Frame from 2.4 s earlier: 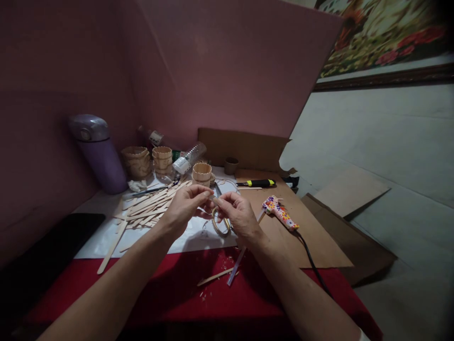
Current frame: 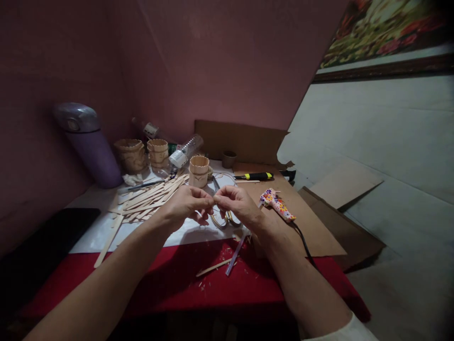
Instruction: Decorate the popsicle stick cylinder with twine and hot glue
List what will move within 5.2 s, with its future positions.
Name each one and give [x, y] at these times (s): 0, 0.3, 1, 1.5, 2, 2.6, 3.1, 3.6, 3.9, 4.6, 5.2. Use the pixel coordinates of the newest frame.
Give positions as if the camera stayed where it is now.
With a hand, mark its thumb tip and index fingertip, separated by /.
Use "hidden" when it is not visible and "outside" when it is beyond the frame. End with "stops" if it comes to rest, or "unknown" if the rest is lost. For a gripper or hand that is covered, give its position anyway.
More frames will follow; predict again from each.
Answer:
gold-handled scissors: [220, 208] [220, 208] [220, 202] [224, 194] [218, 194] [212, 198] [210, 200] stops
small piece of twine: [214, 200] [213, 194] [211, 194] [199, 178] [191, 170] [194, 174] [194, 176] stops
left hand: [218, 202]/[213, 208] [214, 193]/[210, 197] [216, 190]/[210, 195] [205, 178]/[199, 183] [196, 169]/[191, 174] [198, 173]/[193, 179] [197, 176]/[193, 181] stops
right hand: [213, 198]/[218, 202] [216, 190]/[217, 194] [220, 195]/[222, 201] [220, 196]/[227, 200] [216, 196]/[209, 199] [210, 204]/[199, 201] [206, 205]/[199, 204] [198, 210]/[198, 207] [199, 206]/[198, 205] [206, 202]/[201, 207] [197, 210]/[200, 207]

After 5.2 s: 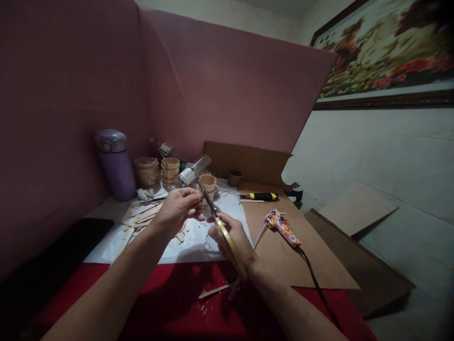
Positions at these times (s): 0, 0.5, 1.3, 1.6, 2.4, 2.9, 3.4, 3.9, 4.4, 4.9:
gold-handled scissors: [218, 220] [218, 220] [219, 218] [218, 219] [217, 220] [217, 221] [217, 220] [237, 211] [221, 216] [220, 229]
small piece of twine: [203, 196] [205, 198] [207, 194] [207, 194] [205, 195] [206, 195] [205, 196] [206, 197] [204, 195] [210, 204]
left hand: [208, 195]/[201, 200] [210, 199]/[204, 203] [210, 194]/[205, 200] [211, 194]/[204, 200] [210, 194]/[204, 201] [210, 194]/[203, 200] [211, 195]/[204, 202] [212, 195]/[206, 202] [212, 196]/[205, 202] [209, 207]/[208, 212]
right hand: [206, 227]/[207, 224] [208, 224]/[208, 223] [220, 219]/[208, 218] [206, 225]/[206, 220] [219, 220]/[205, 223] [208, 220]/[207, 223] [210, 225]/[208, 230] [225, 210]/[227, 215] [223, 224]/[222, 224] [215, 207]/[207, 209]

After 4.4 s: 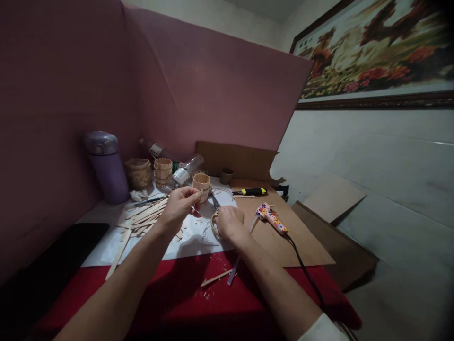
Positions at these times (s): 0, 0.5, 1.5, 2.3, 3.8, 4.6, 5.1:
gold-handled scissors: [217, 212] [217, 224] stops
small piece of twine: [201, 193] [207, 201] [211, 203] stops
left hand: [209, 194]/[202, 199] [206, 204]/[205, 209] [215, 202]/[211, 206] [217, 204]/[214, 208] [217, 202]/[215, 207] [217, 202]/[213, 206] [215, 199]/[210, 202]
right hand: [219, 219]/[218, 220] [211, 203]/[204, 206] [210, 201]/[212, 204] [213, 204]/[215, 210] stops

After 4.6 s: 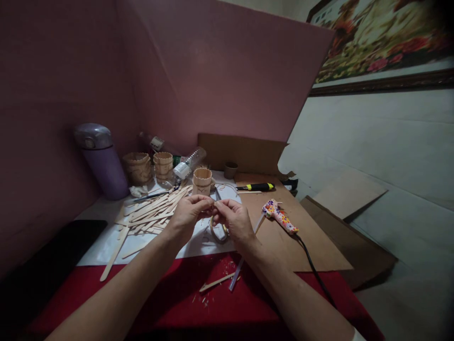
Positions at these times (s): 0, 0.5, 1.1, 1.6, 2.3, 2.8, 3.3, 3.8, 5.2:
small piece of twine: [214, 204] [213, 201] [228, 198] [229, 199] [212, 199] [226, 199] [221, 200] hidden [218, 202]
left hand: [217, 200]/[213, 204] [215, 196]/[210, 199] [246, 232]/[237, 240] [227, 208]/[224, 213] [211, 192]/[209, 199] [246, 240]/[251, 226] [246, 230]/[250, 229] [242, 237]/[253, 231] [217, 202]/[217, 201]
right hand: [216, 202]/[215, 208] [217, 201]/[218, 207] [229, 197]/[229, 203] [231, 195]/[230, 200] [216, 202]/[216, 209] [226, 197]/[228, 205] [220, 197]/[222, 207] unknown

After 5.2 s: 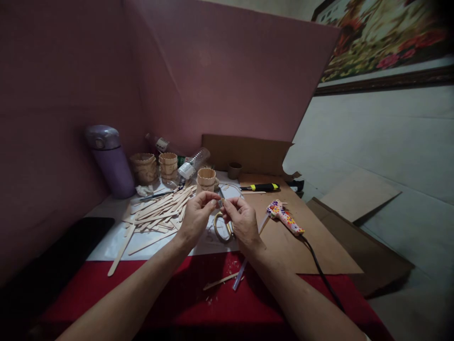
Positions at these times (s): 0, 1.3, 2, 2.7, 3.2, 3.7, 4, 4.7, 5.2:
popsicle stick cylinder: [206, 182] [206, 182] [206, 182] [200, 187] [213, 209] stops
small piece of twine: [221, 201] [219, 201] [212, 192] [185, 182] [211, 199] stops
left hand: [220, 201]/[220, 199] [224, 200]/[220, 203] [211, 191]/[208, 194] [190, 180]/[186, 183] [215, 201]/[212, 201] [219, 201]/[211, 201] [218, 199]/[208, 198] stops
right hand: [223, 199]/[223, 205] [220, 202]/[222, 209] [222, 199]/[222, 205] [210, 174]/[210, 179] [226, 188]/[228, 196] [223, 190]/[219, 183] [223, 188]/[217, 182] stops

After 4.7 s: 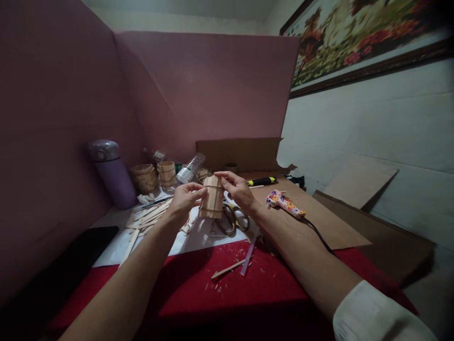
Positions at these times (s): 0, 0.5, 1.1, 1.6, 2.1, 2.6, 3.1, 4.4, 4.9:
right hand: [221, 179]/[214, 176] [222, 178]/[216, 176] [220, 179]/[219, 178] [225, 174]/[226, 181] [220, 178]/[222, 180] [210, 183]/[213, 182] [201, 201]/[210, 182] [203, 204]/[210, 182] [208, 193]/[209, 179]

